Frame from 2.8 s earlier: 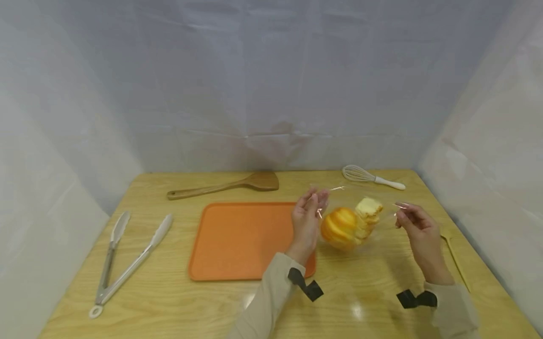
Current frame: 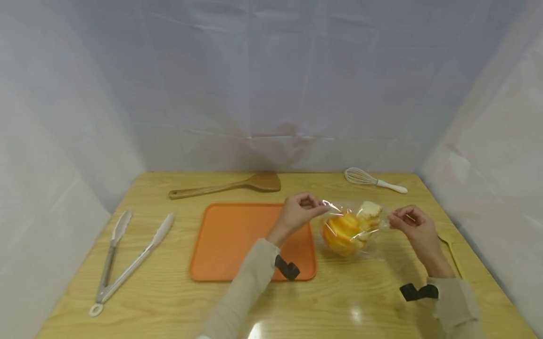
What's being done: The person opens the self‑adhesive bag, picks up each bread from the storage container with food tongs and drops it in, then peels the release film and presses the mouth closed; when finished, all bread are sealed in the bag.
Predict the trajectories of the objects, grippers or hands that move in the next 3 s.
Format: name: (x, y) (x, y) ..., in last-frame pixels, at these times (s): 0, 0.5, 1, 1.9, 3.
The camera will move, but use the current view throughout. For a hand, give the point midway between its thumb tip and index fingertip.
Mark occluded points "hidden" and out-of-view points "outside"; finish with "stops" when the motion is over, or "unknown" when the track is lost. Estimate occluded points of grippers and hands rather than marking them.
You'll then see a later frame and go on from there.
clear plastic bag of bread: hidden (353, 227) (349, 228) (344, 230) (356, 251)

